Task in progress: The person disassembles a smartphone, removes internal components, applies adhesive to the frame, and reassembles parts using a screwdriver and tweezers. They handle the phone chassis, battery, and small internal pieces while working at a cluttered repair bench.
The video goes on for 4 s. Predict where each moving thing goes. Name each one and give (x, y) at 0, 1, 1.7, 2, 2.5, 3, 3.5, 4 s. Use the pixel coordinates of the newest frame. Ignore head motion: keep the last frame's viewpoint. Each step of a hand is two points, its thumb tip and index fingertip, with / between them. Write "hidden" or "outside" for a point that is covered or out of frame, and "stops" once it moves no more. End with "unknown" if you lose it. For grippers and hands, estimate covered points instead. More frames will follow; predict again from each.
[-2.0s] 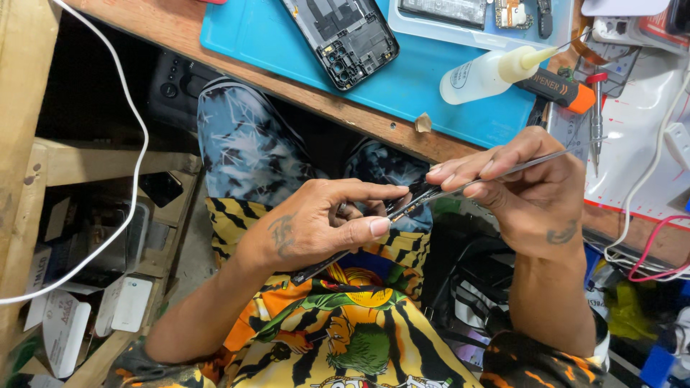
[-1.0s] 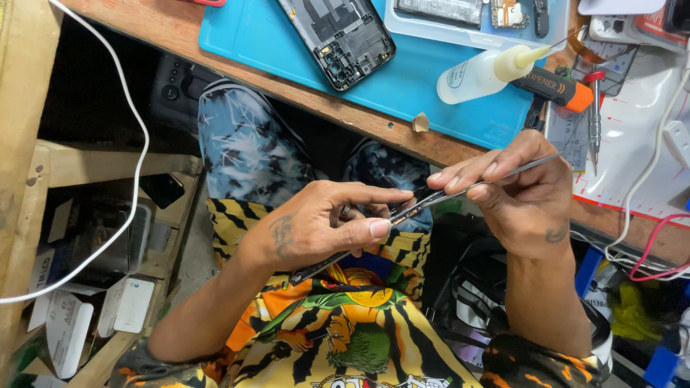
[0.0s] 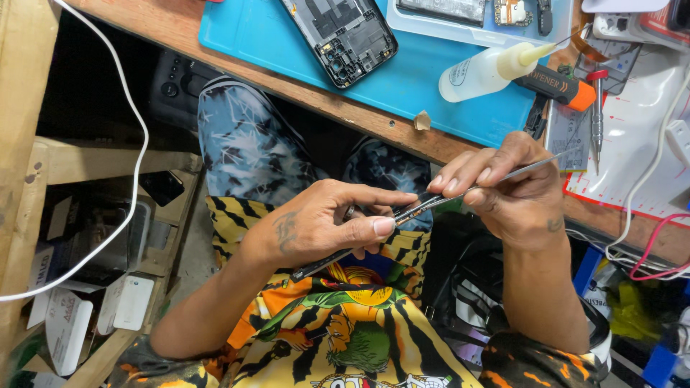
grey smartphone mid-frame: (364, 236) (363, 240) (365, 248) (386, 242) (395, 246) (390, 251) (390, 248) (396, 248)
metal tweezers: (485, 184) (487, 190) (487, 190) (500, 171) (513, 213) (499, 222) (484, 220) (480, 221)
left hand: (390, 225)/(415, 199) (391, 227)/(414, 206) (389, 222)/(419, 212) (385, 218)/(428, 217) (371, 208)/(407, 227) (369, 212)/(405, 235) (373, 227)/(408, 231) (383, 240)/(415, 228)
right hand: (472, 197)/(486, 185) (469, 211)/(480, 193) (475, 210)/(486, 192) (494, 184)/(506, 171) (470, 207)/(500, 198) (454, 211)/(480, 204) (448, 214)/(471, 208) (449, 219)/(468, 217)

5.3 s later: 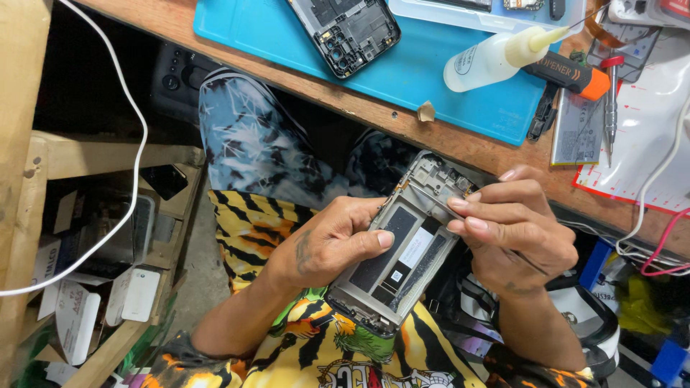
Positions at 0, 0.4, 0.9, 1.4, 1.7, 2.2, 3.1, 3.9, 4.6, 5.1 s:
grey smartphone mid-frame: (403, 244) (405, 244) (408, 244) (409, 242) (406, 240) (413, 234) (405, 236) (411, 253) (351, 195) (325, 64)
metal tweezers: (480, 230) (483, 230) (472, 240) (478, 231) (468, 239) (478, 221) (478, 216) (488, 214) (530, 226) (465, 212)
left hand: (389, 237)/(420, 229) (390, 239)/(416, 233) (391, 239)/(417, 236) (391, 238)/(418, 233) (390, 235)/(418, 231) (393, 230)/(421, 222) (391, 231)/(420, 226) (398, 251)/(415, 249) (333, 209)/(356, 184) unknown
right hand: (454, 222)/(469, 223) (454, 221)/(470, 222) (454, 232)/(461, 230) (458, 224)/(467, 226) (441, 231)/(455, 231) (454, 209)/(472, 211) (453, 213)/(473, 211) (470, 218)/(488, 214) (522, 239)/(541, 222) (444, 212)/(461, 200)

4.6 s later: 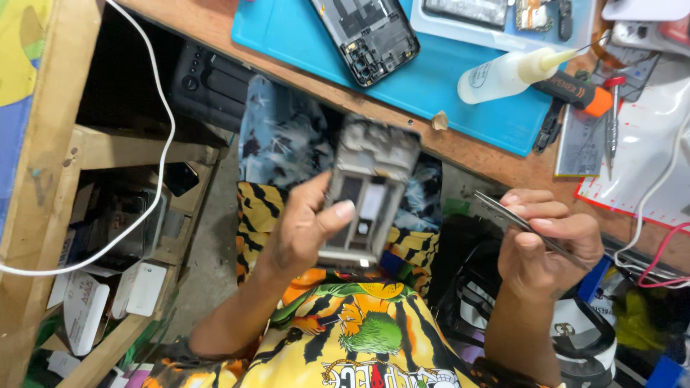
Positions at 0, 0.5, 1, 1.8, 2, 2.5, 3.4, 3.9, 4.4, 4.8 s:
grey smartphone mid-frame: (367, 194) (348, 74) outside outside outside outside outside outside outside outside
metal tweezers: (532, 230) (472, 213) (416, 212) (359, 149) hidden hidden hidden hidden hidden (541, 104)
right hand: (524, 241)/(541, 226) (452, 213)/(469, 203) (399, 217)/(401, 203) (349, 149)/(357, 154) (327, 124)/(334, 131) (300, 65)/(305, 69) (285, 87)/(287, 87) (283, 92)/(284, 89) (295, 126)/(295, 118) (464, 96)/(465, 89)

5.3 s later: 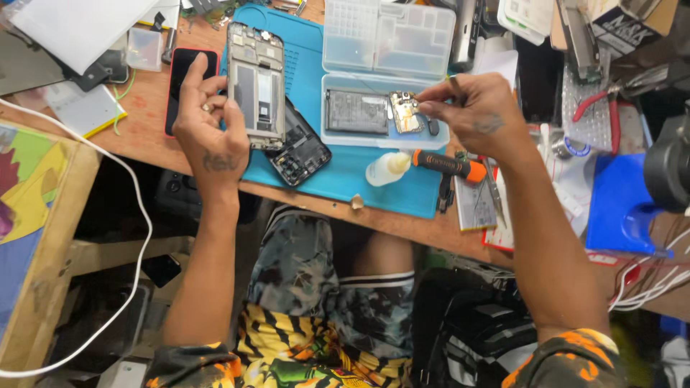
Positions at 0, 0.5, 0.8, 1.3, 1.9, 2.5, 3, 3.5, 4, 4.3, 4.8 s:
grey smartphone mid-frame: (257, 86) (256, 87) (254, 87) (257, 92) (261, 107) (328, 230) (308, 251) (308, 245) (314, 248) (318, 248) (322, 249)
metal tweezers: (444, 92) (405, 89) (394, 86) (397, 77) (396, 162) (395, 250) (404, 237) (415, 221) (425, 205) (420, 205) (421, 212)
translucent needle-tip squeeze bottle: (387, 168) (387, 168) (387, 168) (387, 168) (387, 168) (387, 168) (387, 168) (382, 165) (404, 183) stops
left hand: (227, 101)/(202, 57) (234, 106)/(209, 64) (232, 106)/(209, 67) (232, 111)/(205, 69) (227, 124)/(199, 80) (295, 258)/(276, 203) (299, 230)/(311, 210) (300, 228)/(311, 202) (308, 228)/(320, 209) (310, 230)/(323, 211) (315, 232)/(326, 212)
right hand: (420, 107)/(421, 97) (386, 98)/(393, 84) (382, 89)/(383, 75) (384, 80)/(393, 74) (436, 74)/(436, 67) (356, 238)/(351, 222) (387, 204)/(395, 186) (370, 179)/(387, 150) (408, 196)/(396, 160) (413, 203)/(398, 162) (432, 209)/(401, 163)

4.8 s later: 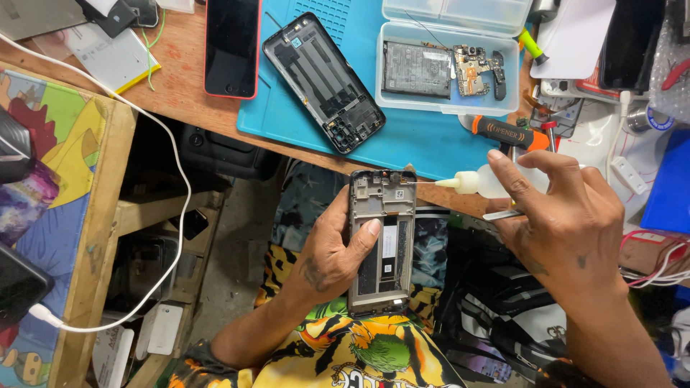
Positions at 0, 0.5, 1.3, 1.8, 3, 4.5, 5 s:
grey smartphone mid-frame: (382, 241) (380, 243) (379, 240) (384, 250) (387, 251) (392, 252) (393, 250)
metal tweezers: (503, 213) (530, 208) (551, 224) (566, 236) (490, 211) stops
translucent needle-tip squeeze bottle: (498, 181) (506, 172) (483, 139) stops
left hand: (377, 223)/(386, 198) (374, 222)/(384, 194) (373, 218)/(384, 193) (378, 227)/(390, 200) (383, 235)/(390, 212) (388, 237)/(397, 214) (388, 236)/(396, 211)
right hand: (512, 207)/(494, 155) (490, 181)/(513, 147) (477, 164)/(520, 146) (571, 246)/(546, 211) (477, 210)/(487, 201) (478, 209)/(484, 198) (475, 209)/(489, 201)

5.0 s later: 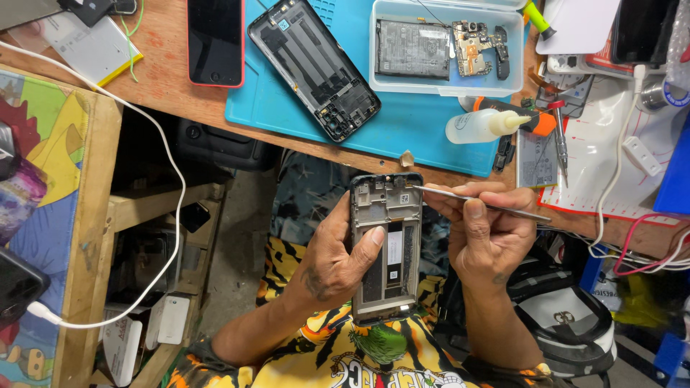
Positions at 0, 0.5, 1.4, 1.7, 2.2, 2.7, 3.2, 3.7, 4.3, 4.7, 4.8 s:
grey smartphone mid-frame: (386, 247) (387, 246) (388, 247) (386, 249) (387, 261) (386, 261) (387, 261) (385, 262) (388, 264) stops
metal tweezers: (483, 203) (480, 202) (478, 206) (478, 206) (495, 210) (492, 206) (494, 207) (476, 224) (474, 231) stops
left hand: (381, 232)/(389, 206) (382, 230)/(391, 204) (382, 232)/(391, 206) (382, 232)/(391, 208) (383, 239)/(395, 221) (382, 241)/(397, 221) (383, 236)/(396, 218) (381, 236)/(394, 212) (382, 237)/(399, 214) stops
right hand: (472, 203)/(486, 194) (470, 203)/(486, 194) (467, 208)/(481, 197) (470, 208)/(484, 197) (481, 207)/(495, 205) (482, 203)/(495, 201) (481, 207)/(498, 200) (460, 222)/(479, 213) (462, 230)/(481, 222) stops

